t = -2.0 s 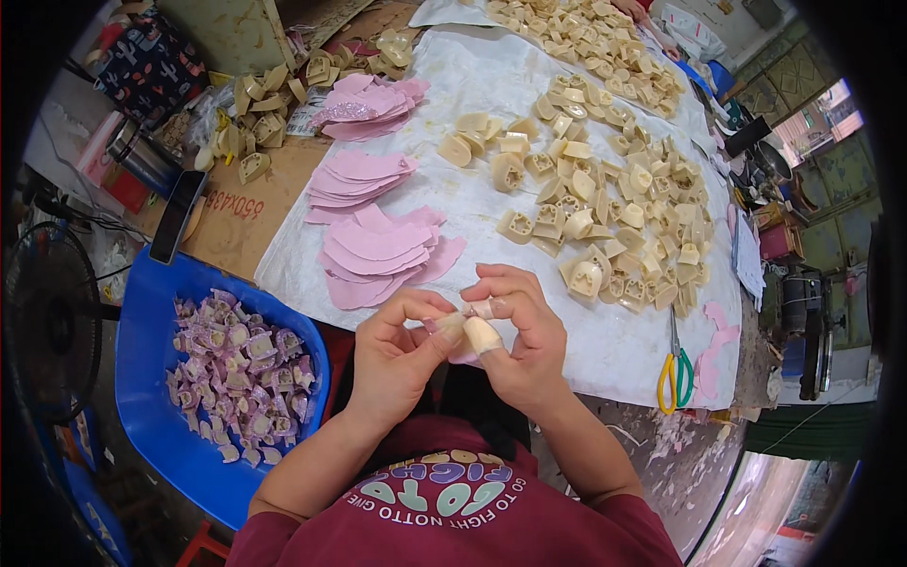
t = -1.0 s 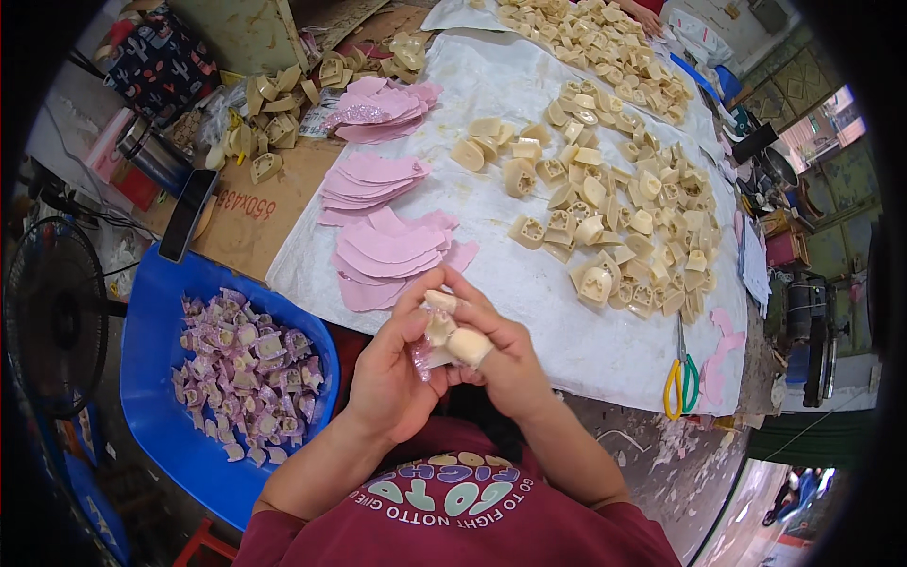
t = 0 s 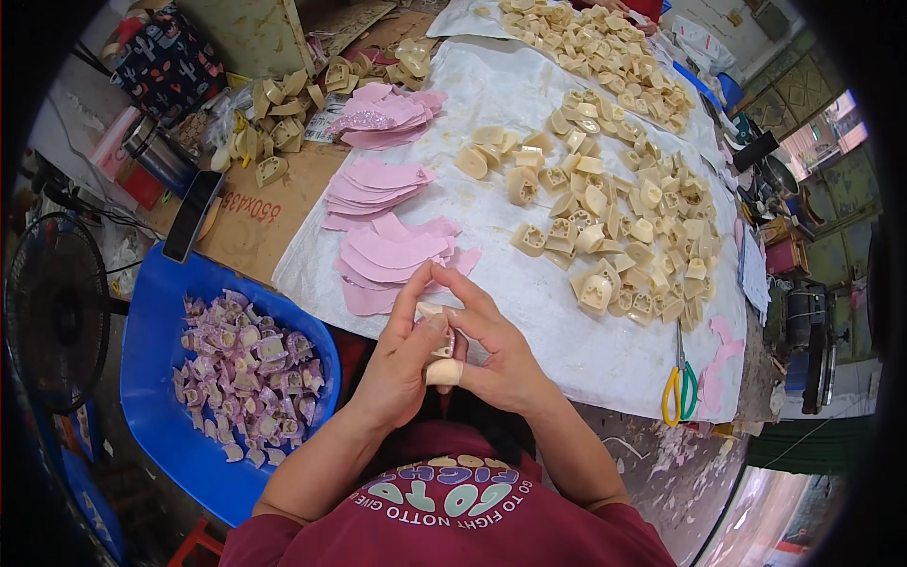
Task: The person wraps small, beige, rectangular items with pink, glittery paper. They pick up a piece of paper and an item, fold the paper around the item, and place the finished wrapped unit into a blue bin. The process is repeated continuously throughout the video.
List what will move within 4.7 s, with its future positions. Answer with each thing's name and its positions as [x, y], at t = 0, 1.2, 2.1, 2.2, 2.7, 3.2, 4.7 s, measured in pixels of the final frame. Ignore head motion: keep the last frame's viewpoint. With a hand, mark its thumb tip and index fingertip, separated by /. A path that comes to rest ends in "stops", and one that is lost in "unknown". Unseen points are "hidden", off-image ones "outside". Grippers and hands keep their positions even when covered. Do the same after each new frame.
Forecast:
beige plastic piece covered in pink glitter paper: [438, 337] [485, 361] [480, 339] [483, 338] [468, 323] [470, 319] [470, 335]
left hand: [436, 315]/[428, 268] [451, 366]/[506, 311] [477, 354]/[465, 322] [484, 353]/[465, 322] [480, 338]/[450, 312] [469, 325]/[462, 288] [448, 327]/[483, 306]
right hand: [433, 371]/[427, 311] [495, 332]/[481, 336] [504, 322]/[489, 308] [506, 319]/[489, 305] [494, 314]/[481, 292] [479, 326]/[477, 284] [459, 357]/[470, 295]

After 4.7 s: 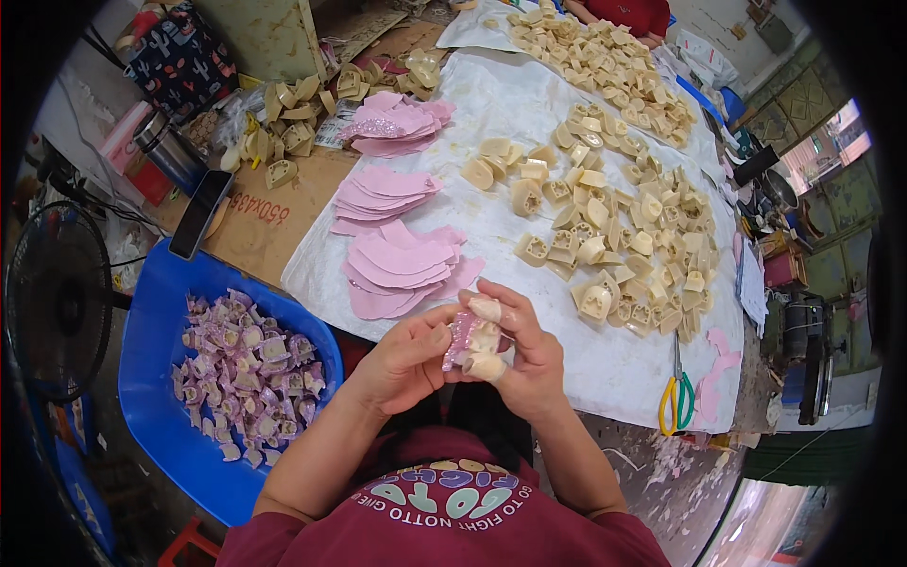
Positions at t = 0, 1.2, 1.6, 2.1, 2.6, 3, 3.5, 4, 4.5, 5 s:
beige plastic piece covered in pink glitter paper: [473, 340] [464, 325] [433, 333] hidden hidden hidden hidden hidden hidden hidden
beige plastic heel-shaped piece: [533, 249] [533, 249] [533, 249] [533, 249] [533, 249] [530, 250] [432, 332] [466, 328] [466, 338] [469, 325]
pink glitter paper strip: hidden hidden [397, 256] [397, 251] [417, 250] [416, 277] [441, 266] [440, 294] [438, 300] [447, 311]
left hand: [453, 331]/[486, 313] [445, 320]/[461, 287] [421, 331]/[425, 295] [289, 336]/[264, 303] [427, 309]/[410, 271] [383, 266]/[405, 254] [415, 258]/[439, 242] [417, 288]/[456, 270] [423, 296]/[466, 281] [437, 314]/[453, 301]
right hand: [462, 361]/[475, 301] [471, 342]/[467, 295] [435, 352]/[432, 309] [417, 269]/[409, 242] [458, 269]/[464, 246] [536, 261]/[535, 231] [430, 354]/[445, 312] [477, 340]/[486, 308] [472, 346]/[483, 323] [487, 343]/[495, 324]

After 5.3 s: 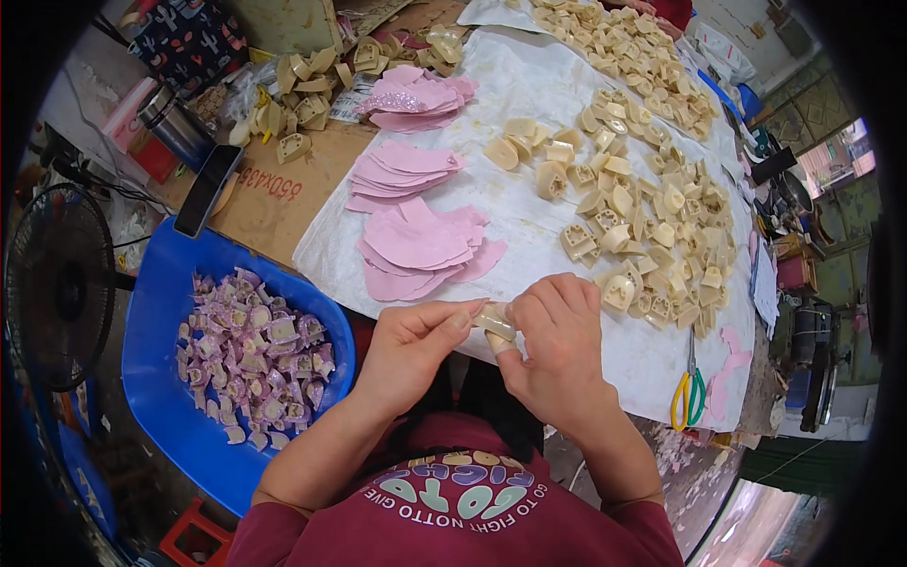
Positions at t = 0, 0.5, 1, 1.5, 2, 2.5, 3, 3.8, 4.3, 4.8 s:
beige plastic heel-shaped piece: [495, 322] [484, 333] [484, 330] [477, 331] [488, 359] [494, 333] [487, 321] [470, 332] [476, 306] [472, 330]
pink glitter paper strip: [479, 319] [476, 344] [478, 344] [473, 346] [510, 334] [500, 349] [484, 316] [472, 345] [467, 308] [473, 323]
left hand: [469, 321]/[482, 307] [476, 332]/[481, 316] [462, 314]/[480, 306] [466, 325]/[469, 318] [471, 375]/[474, 366] [476, 349]/[488, 336] [473, 329]/[478, 319] [473, 325]/[467, 319] [457, 299]/[480, 280] [451, 286]/[463, 245]
right hand: [511, 342]/[514, 320] [503, 344]/[500, 326] [484, 334]/[493, 320] [478, 338]/[490, 325] [529, 355]/[514, 310] [518, 344]/[505, 315] [495, 333]/[496, 309] [496, 324]/[486, 316] [501, 324]/[506, 309] [486, 323]/[468, 278]

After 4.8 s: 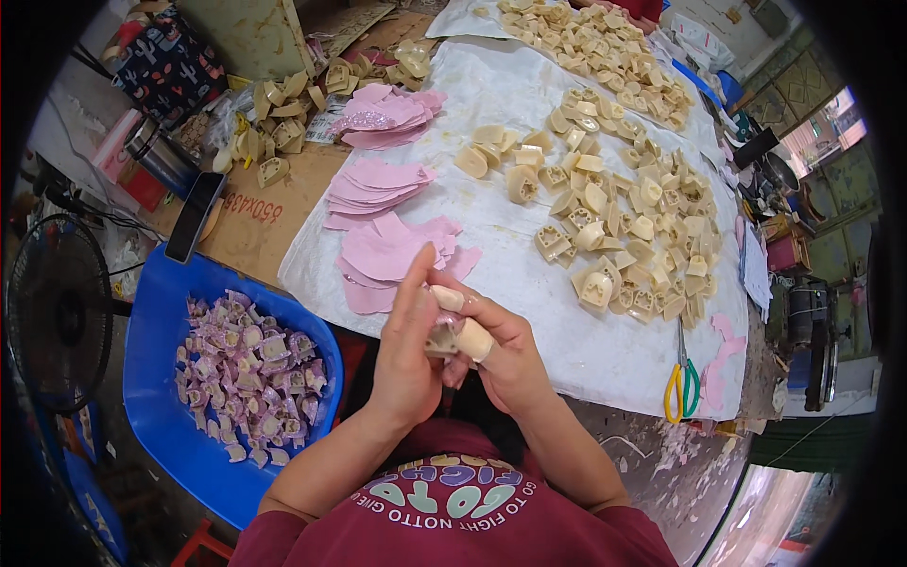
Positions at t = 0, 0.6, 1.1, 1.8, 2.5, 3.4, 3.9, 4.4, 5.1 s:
beige plastic heel-shaped piece: [444, 335] [441, 334] [452, 328] [469, 342] [476, 319] [464, 312] [473, 309] [439, 344] hidden
pink glitter paper strip: [445, 327] [438, 330] [451, 327] [463, 354] [476, 319] [463, 305] [471, 301] [436, 350] hidden
left hand: [419, 293]/[433, 254] [426, 314]/[428, 256] [458, 349]/[420, 245] [449, 358]/[456, 316] [484, 334]/[457, 304] [464, 321]/[457, 285] [461, 322]/[469, 283] [432, 308]/[451, 307] [271, 327]/[247, 300]
right hand: [458, 328]/[439, 285] [444, 350]/[434, 295] [462, 340]/[452, 286] [481, 324]/[471, 318] [499, 296]/[478, 288] [485, 322]/[464, 280] [494, 300]/[460, 322] [450, 328]/[433, 360] [399, 270]/[403, 262]

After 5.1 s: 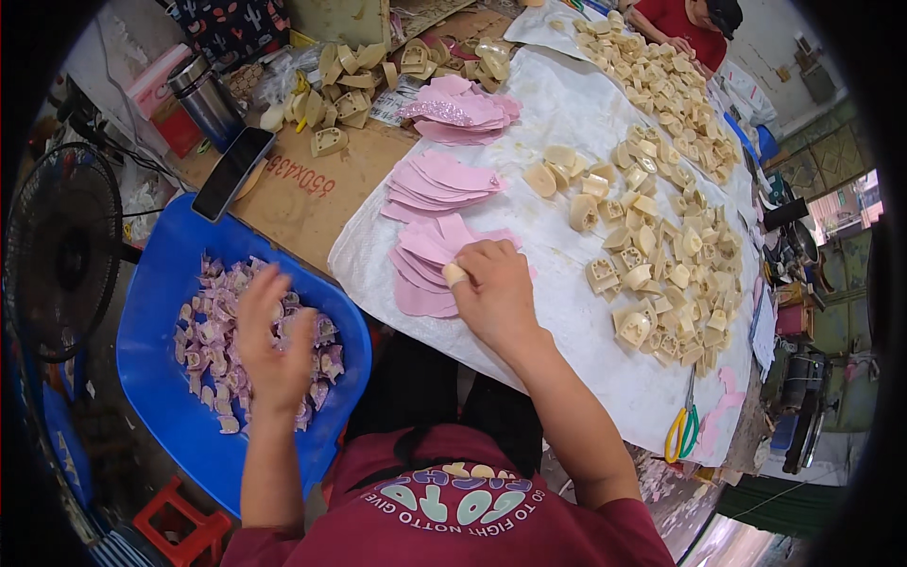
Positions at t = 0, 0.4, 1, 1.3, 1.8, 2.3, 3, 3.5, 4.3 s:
beige plastic heel-shaped piece: [601, 275] [601, 275] [601, 275] [604, 265] [480, 366] [519, 346] [520, 341] [525, 330] [504, 358]
pink glitter paper strip: [441, 248] [448, 258] [484, 311] [496, 294] [514, 284] [515, 304] [506, 309] [519, 325] [502, 371]
left hand: [306, 313]/[285, 280] [451, 306]/[452, 290] [461, 288]/[484, 282] [448, 271]/[479, 258] [470, 267]/[498, 256] [483, 293]/[520, 276] [482, 300]/[522, 287] [490, 319]/[507, 314] [501, 351]/[518, 319]
right hand: [451, 275]/[457, 267] [463, 266]/[461, 269] [532, 330]/[533, 302] [604, 285]/[617, 253] [491, 383]/[498, 345] [527, 357]/[551, 333] [530, 354]/[551, 336] [543, 360]/[553, 339] [520, 371]/[528, 353]

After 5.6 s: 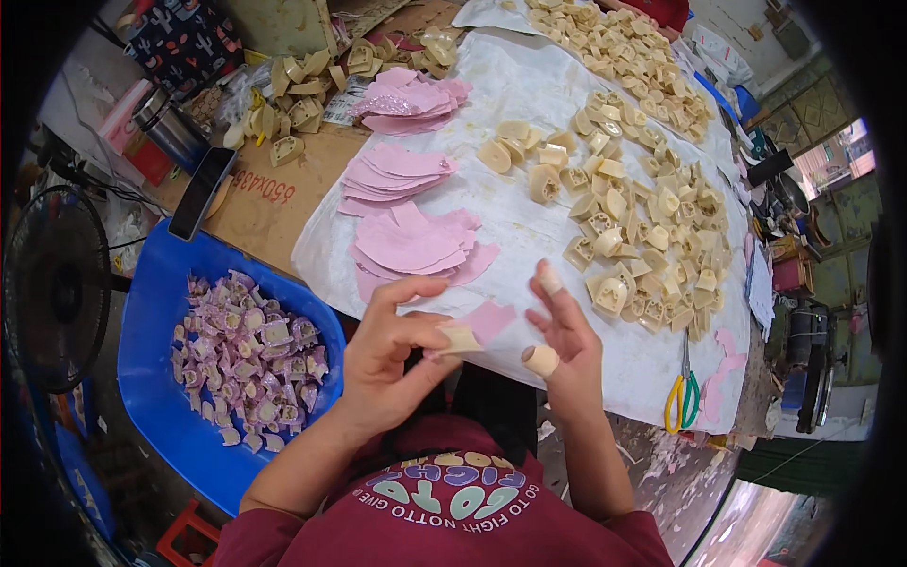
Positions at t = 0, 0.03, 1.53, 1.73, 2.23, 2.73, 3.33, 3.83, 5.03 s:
beige plastic heel-shaped piece: [456, 339] [467, 342] [487, 329] [484, 337] [466, 320] [457, 310] [444, 318] [460, 317] [473, 348]
pink glitter paper strip: [485, 323] [494, 327] [500, 337] [474, 355] [452, 320] [443, 324] [441, 325] [455, 307] [472, 345]
left hand: [457, 361]/[454, 345] [459, 365]/[456, 349] [490, 322]/[480, 311] [487, 331]/[478, 318] [464, 319]/[455, 310] [430, 306]/[458, 258] [428, 285]/[445, 249] [441, 306]/[456, 248] [455, 366]/[470, 321]
right hand: [501, 357]/[525, 281] [513, 353]/[533, 279] [524, 320]/[502, 297] [498, 329]/[495, 311] [492, 318]/[483, 312] [507, 305]/[519, 247] [449, 319]/[440, 277] [453, 341]/[452, 280] [496, 336]/[483, 321]

